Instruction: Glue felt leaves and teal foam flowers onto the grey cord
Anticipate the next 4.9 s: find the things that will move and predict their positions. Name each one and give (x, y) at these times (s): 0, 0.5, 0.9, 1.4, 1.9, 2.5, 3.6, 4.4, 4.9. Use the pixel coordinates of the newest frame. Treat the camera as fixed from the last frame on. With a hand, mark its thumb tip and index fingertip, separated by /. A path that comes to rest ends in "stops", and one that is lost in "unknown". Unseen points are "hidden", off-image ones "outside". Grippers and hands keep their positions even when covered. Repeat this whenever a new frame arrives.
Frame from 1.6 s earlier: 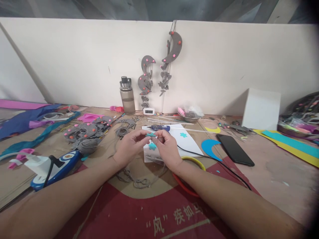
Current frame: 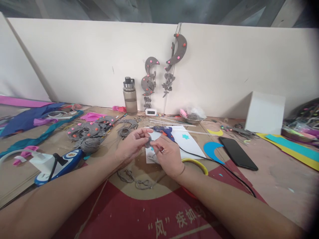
teal foam flower with grey felt backing: (149, 141) (151, 138) (149, 135) (149, 136) (150, 137) (150, 138) (145, 130) (131, 121) (132, 124)
grey cord: (142, 183) (142, 183) (142, 183) (141, 182) (141, 183) (140, 183) (139, 181) (131, 174) (131, 172)
scissors with red and yellow handles: (188, 168) (188, 168) (188, 168) (188, 168) (188, 168) (188, 168) (188, 168) (171, 165) (177, 167)
left hand: (151, 139)/(152, 133) (153, 141)/(154, 136) (151, 134)/(149, 136) (150, 135)/(149, 136) (152, 137)/(150, 135) (152, 138)/(152, 136) (146, 131)/(145, 133) (132, 120)/(131, 122) (134, 123)/(133, 125)
right hand: (155, 145)/(151, 147) (156, 141)/(157, 141) (158, 142)/(159, 134) (159, 143)/(160, 134) (158, 137)/(154, 139) (155, 140)/(154, 147) (155, 142)/(154, 145) (171, 166)/(164, 161) (194, 184)/(183, 169)

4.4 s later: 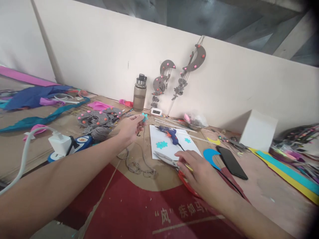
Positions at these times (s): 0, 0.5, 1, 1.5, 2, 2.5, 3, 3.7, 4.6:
teal foam flower with grey felt backing: (145, 118) (145, 120) (143, 117) (136, 105) (106, 78) (126, 98) (146, 116) (158, 124) (159, 132)
grey cord: (139, 166) (139, 165) (135, 165) (133, 162) (128, 157) (131, 161) (132, 161) (136, 160) (138, 163)
scissors with red and yellow handles: (176, 164) (178, 166) (180, 176) (181, 172) (178, 168) (187, 176) (156, 195) stops
left hand: (146, 117)/(144, 118) (147, 120)/(145, 121) (145, 117)/(142, 119) (136, 105)/(135, 106) (109, 80)/(110, 78) (126, 98)/(126, 98) (147, 116)/(145, 117) (157, 123)/(157, 125) (162, 132)/(160, 134)
right hand: (181, 164)/(174, 159) (196, 183)/(187, 169) (203, 192)/(189, 173) (202, 187)/(190, 172) (198, 183)/(186, 171) (210, 190)/(195, 173) (177, 193)/(166, 183) (156, 128)/(158, 126) (163, 130)/(162, 130)

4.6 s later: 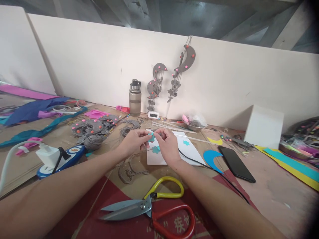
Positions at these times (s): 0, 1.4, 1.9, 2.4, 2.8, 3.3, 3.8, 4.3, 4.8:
teal foam flower with grey felt backing: (152, 137) (135, 124) (137, 125) (140, 128) (138, 126) (136, 125) (138, 125) (151, 135) (151, 138)
grey cord: (129, 171) (123, 168) (123, 172) (125, 174) stops
blue hot glue gun: (167, 133) (167, 133) (167, 135) (172, 122) (163, 124) (159, 129) (163, 127) (167, 124) (164, 126)
left hand: (154, 136)/(153, 139) (136, 122)/(135, 124) (139, 124)/(137, 125) (141, 127)/(141, 129) (140, 125)/(137, 127) (137, 124)/(134, 127) (140, 127)/(136, 127) (153, 138)/(149, 137) (151, 140)/(148, 139)
right hand: (156, 134)/(155, 134) (125, 165)/(128, 165) (167, 140)/(171, 140) (170, 131)/(171, 128) (160, 134)/(159, 129) (156, 138)/(155, 135) (158, 136)/(159, 133) (156, 135)/(162, 131) unknown

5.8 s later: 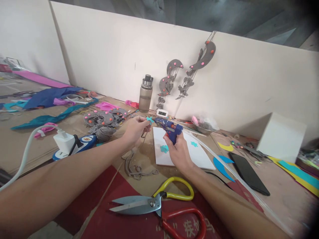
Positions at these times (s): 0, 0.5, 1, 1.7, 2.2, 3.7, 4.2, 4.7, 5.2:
teal foam flower with grey felt backing: (150, 121) (150, 121) (150, 122) (151, 122) (157, 124) (165, 132) (164, 133) stops
grey cord: (134, 169) (134, 169) (134, 169) (135, 170) (134, 169) (141, 170) stops
blue hot glue gun: (171, 128) (171, 129) (171, 128) (173, 128) (181, 126) hidden hidden hidden hidden
left hand: (152, 122)/(147, 123) (152, 123)/(148, 123) (152, 123)/(148, 123) (152, 124)/(148, 124) (159, 127)/(154, 127) (168, 134)/(165, 134) (168, 135)/(165, 135) stops
right hand: (167, 136)/(168, 133) (167, 137)/(168, 133) (167, 137)/(169, 133) (168, 136)/(170, 132) (176, 132)/(177, 134) (170, 133)/(170, 134) stops

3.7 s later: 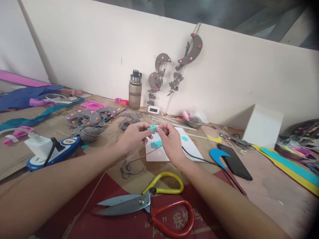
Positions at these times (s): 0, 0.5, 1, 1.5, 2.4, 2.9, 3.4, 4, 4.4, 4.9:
grey cord: (130, 169) (131, 169) (131, 169) (131, 169) (131, 168) (131, 167) (135, 165) stops
left hand: (156, 131)/(153, 131) (156, 132)/(154, 132) (156, 132)/(153, 133) (155, 132)/(154, 134) (155, 133)/(154, 136) (153, 133)/(153, 137) (153, 135)/(154, 137) (151, 133)/(150, 136) (153, 133)/(151, 136) (154, 133)/(152, 138)

